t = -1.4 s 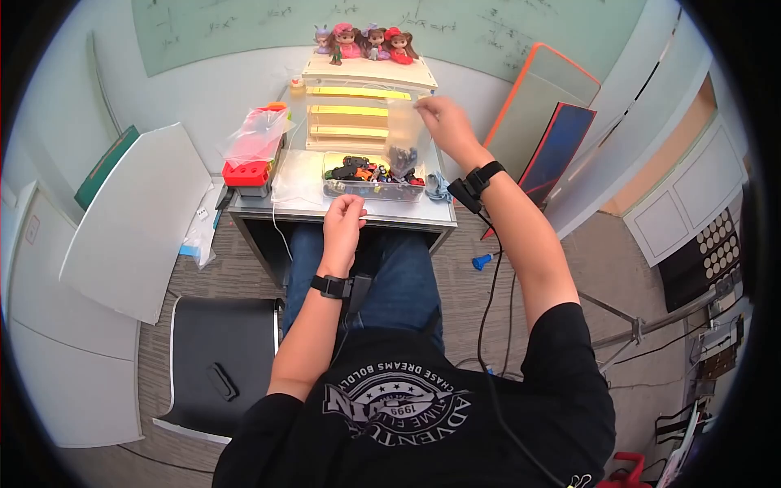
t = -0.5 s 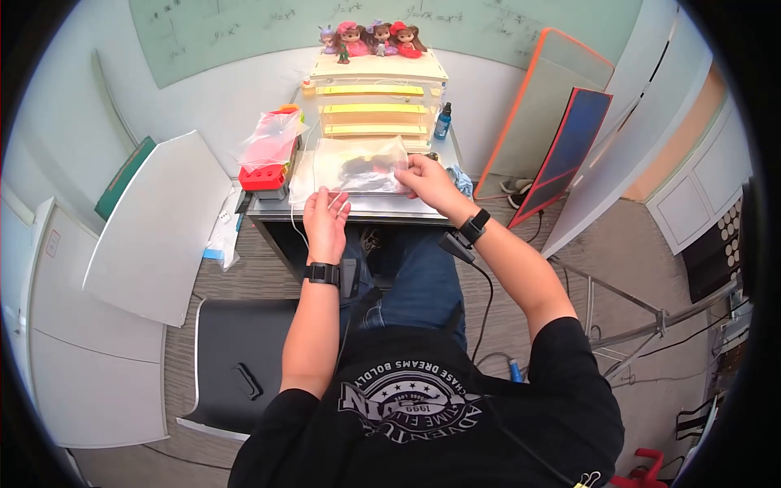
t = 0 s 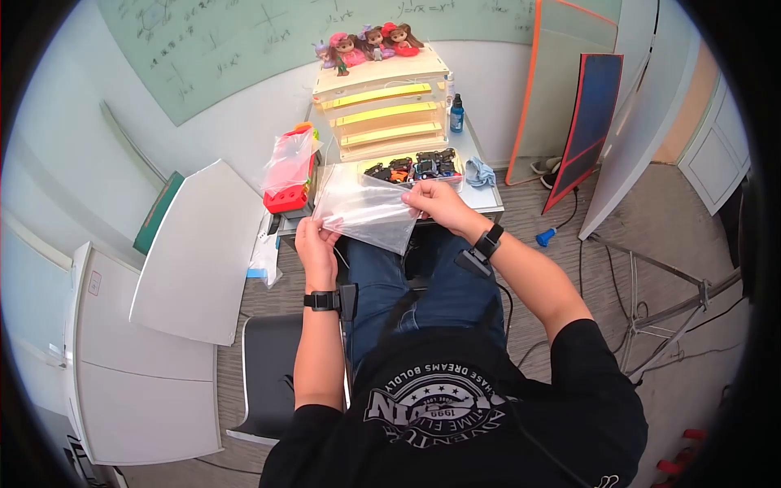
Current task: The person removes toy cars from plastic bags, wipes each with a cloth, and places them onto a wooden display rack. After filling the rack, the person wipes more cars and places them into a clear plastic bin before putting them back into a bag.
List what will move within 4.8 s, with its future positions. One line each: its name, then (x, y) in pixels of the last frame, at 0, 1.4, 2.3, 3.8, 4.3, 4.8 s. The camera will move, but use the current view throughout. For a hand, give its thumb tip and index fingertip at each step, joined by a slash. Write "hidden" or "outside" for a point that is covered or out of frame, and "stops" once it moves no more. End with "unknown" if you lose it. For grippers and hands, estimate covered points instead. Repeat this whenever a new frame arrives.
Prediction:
clear plastic bag: (364, 210) (327, 198) (326, 212) (333, 197) stops
clear plastic bag: (289, 160) (289, 160) (289, 160) (280, 176) (287, 168) (292, 173)
left hand: (316, 217)/(320, 214) (304, 224)/(302, 223) (304, 238)/(302, 239) (257, 189)/(254, 196) (270, 177)/(264, 179) (273, 178)/(266, 186)
right hand: (404, 197)/(407, 202) (487, 174)/(484, 172) (477, 174)/(481, 160) (473, 177)/(479, 162) stops

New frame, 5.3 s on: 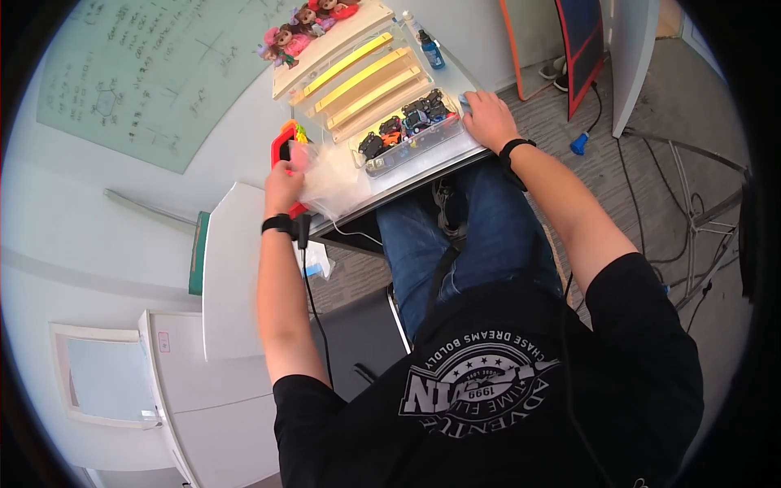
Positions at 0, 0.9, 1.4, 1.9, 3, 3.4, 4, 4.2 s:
light blue cloth: (465, 102) (466, 110) (465, 107) (463, 107) (383, 112) (395, 144) (402, 168) (412, 162)
black toy car: hidden hidden (373, 143) (355, 141) (379, 132) (380, 141) (381, 158) (394, 156)
left hand: (294, 172)/(291, 168) (359, 179)/(347, 168) (379, 147)/(371, 137) (348, 139)/(343, 130) (369, 142)/(363, 134) (393, 163)/(388, 145) (392, 175)/(391, 163) (399, 175)/(398, 159)
right hand: (470, 113)/(468, 98) (469, 113)/(466, 103) (469, 114)/(467, 107) (468, 113)/(467, 104) (392, 108)/(384, 98) (395, 142)/(386, 119) (408, 171)/(400, 157) (412, 169)/(406, 157)

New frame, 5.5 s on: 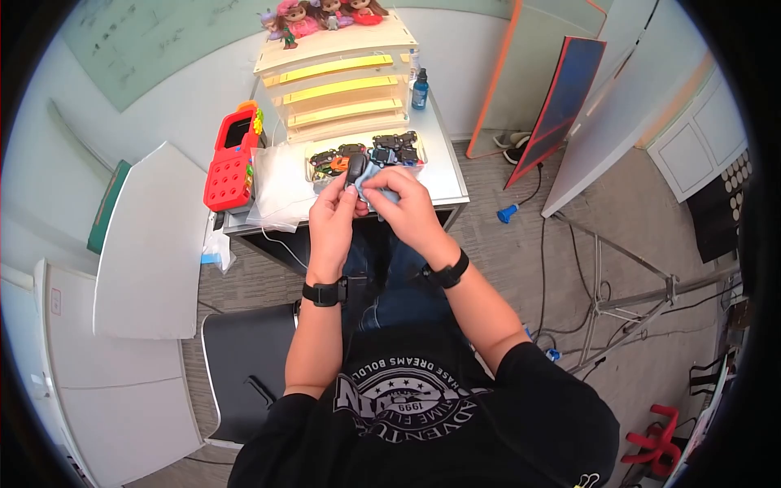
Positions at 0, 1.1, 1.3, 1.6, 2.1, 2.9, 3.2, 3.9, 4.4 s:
light blue cloth: (373, 185) (363, 109) (350, 117) (356, 112) (351, 114) (359, 123) (365, 112) (349, 113) (359, 123)
black toy car: (356, 167) (343, 123) (337, 134) (343, 132) (339, 132) (335, 128) (345, 133) (339, 134) (337, 127)
left hand: (353, 189)/(351, 171) (342, 132)/(337, 126) (343, 133)/(339, 130) (347, 136)/(343, 132) (346, 135)/(343, 129) (343, 131)/(341, 126) (352, 139)/(350, 133) (350, 136)/(346, 129) (345, 132)/(339, 121)
right hand: (371, 192)/(371, 185) (363, 112)/(363, 101) (353, 125)/(350, 117) (358, 121)/(355, 113) (357, 124)/(352, 115) (355, 124)/(352, 115) (367, 114)/(364, 103) (355, 124)/(349, 116) (355, 122)/(351, 114)

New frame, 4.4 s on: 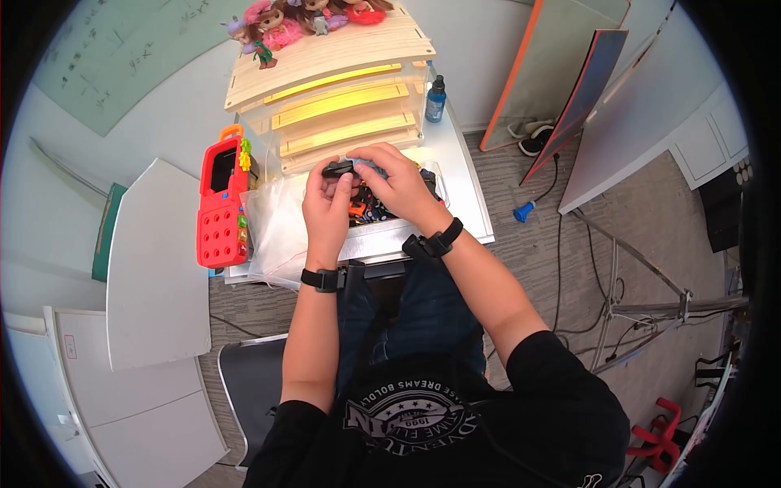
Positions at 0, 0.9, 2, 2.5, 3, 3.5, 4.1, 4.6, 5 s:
light blue cloth: (365, 167) (353, 162) (362, 169) (374, 167) (365, 169) (365, 178) (371, 182) (369, 184) (374, 171)
black toy car: (338, 168) (336, 173) (332, 166) (355, 173) (344, 169) (346, 164) (356, 171) (352, 169) (359, 168)
left hand: (348, 176)/(340, 159) (340, 173)/(341, 159) (339, 175)/(321, 157) (359, 187)/(349, 152) (348, 181)/(347, 154) (344, 179)/(340, 159) (356, 187)/(351, 164) (352, 189)/(347, 161) (360, 184)/(356, 164)

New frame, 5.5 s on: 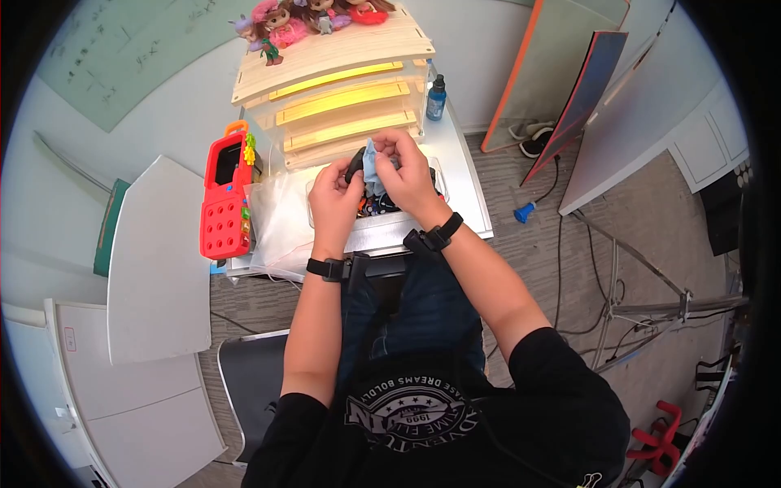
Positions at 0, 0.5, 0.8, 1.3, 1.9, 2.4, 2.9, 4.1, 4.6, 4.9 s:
light blue cloth: (371, 167) (367, 166) (370, 172) (364, 177) stops
black toy car: (355, 165) (353, 159) (354, 158) (306, 142) (304, 132) (301, 133) (302, 141) stops
left hand: (359, 173)/(354, 159) (356, 176)/(356, 158) (348, 170)/(353, 158) (309, 146)/(297, 138) (317, 138)/(295, 131) (312, 141)/(292, 133) (308, 175)/(303, 177) (353, 177)/(350, 180) (352, 180)/(356, 184) (344, 174)/(351, 179)
right hand: (379, 155)/(375, 138) (365, 158)/(365, 138) (369, 155)/(365, 137) (365, 159)/(360, 149) (364, 162)/(360, 155) (365, 162)/(360, 154) (364, 162)/(360, 154) (365, 162)/(359, 150) (359, 168)/(352, 155) (356, 170)/(352, 157)

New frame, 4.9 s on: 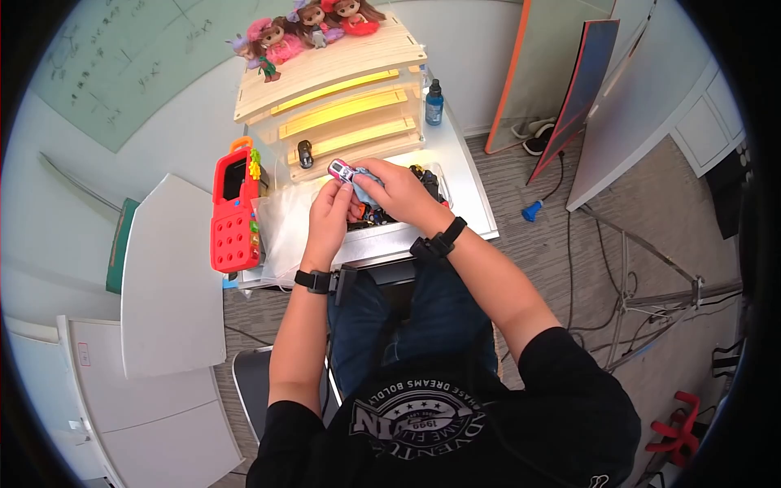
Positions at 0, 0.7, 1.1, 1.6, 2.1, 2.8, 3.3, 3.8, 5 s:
light blue cloth: (366, 189) (357, 173) (384, 211) (391, 241) (397, 238) (396, 242) (395, 244) (393, 241) (388, 247)
white and pink toy car: (343, 172) (335, 161) (346, 212) (375, 227) (383, 221) (381, 229) (378, 229) stops
left hand: (348, 184)/(355, 189) (348, 169)/(345, 172) (351, 219)/(350, 204) (370, 231)/(379, 231) (381, 233)/(379, 230) (384, 237)/(377, 224) (384, 236)/(375, 224) (376, 236)/(370, 223) (387, 233)/(381, 222)
right hand: (359, 179)/(354, 167) (351, 163)/(350, 157) (382, 197)/(373, 183) (386, 212)/(379, 212) (388, 214)/(388, 209) (389, 211)/(390, 213) (387, 213)/(385, 213) (397, 211)/(382, 200) (368, 255)/(359, 215)

